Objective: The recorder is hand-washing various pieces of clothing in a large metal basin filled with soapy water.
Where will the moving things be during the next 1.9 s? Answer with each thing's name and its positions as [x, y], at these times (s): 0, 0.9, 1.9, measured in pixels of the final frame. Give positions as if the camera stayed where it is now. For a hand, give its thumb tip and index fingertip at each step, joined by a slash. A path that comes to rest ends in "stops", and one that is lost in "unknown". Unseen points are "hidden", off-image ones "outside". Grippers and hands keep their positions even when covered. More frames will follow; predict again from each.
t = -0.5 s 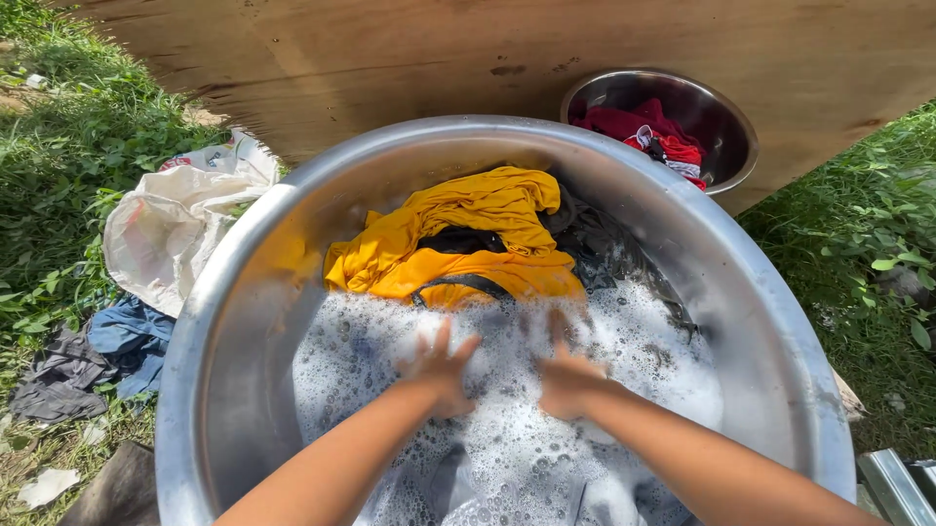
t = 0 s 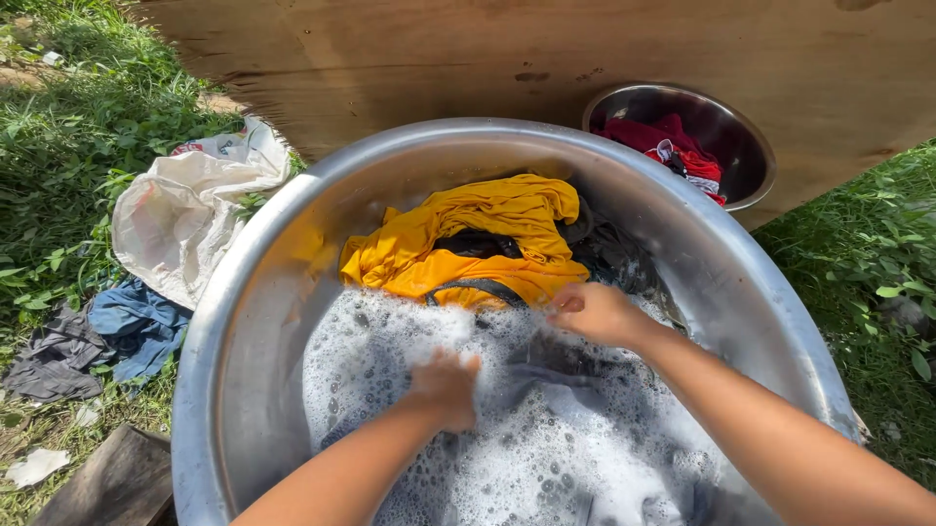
red garment with black and white pattern: [684, 164] [671, 144] [635, 148]
left hand: [464, 412]/[477, 351] [487, 366]/[481, 364] [489, 375]/[476, 374]
right hand: [549, 322]/[558, 305] [674, 161]/[683, 157] [635, 159]/[626, 138]

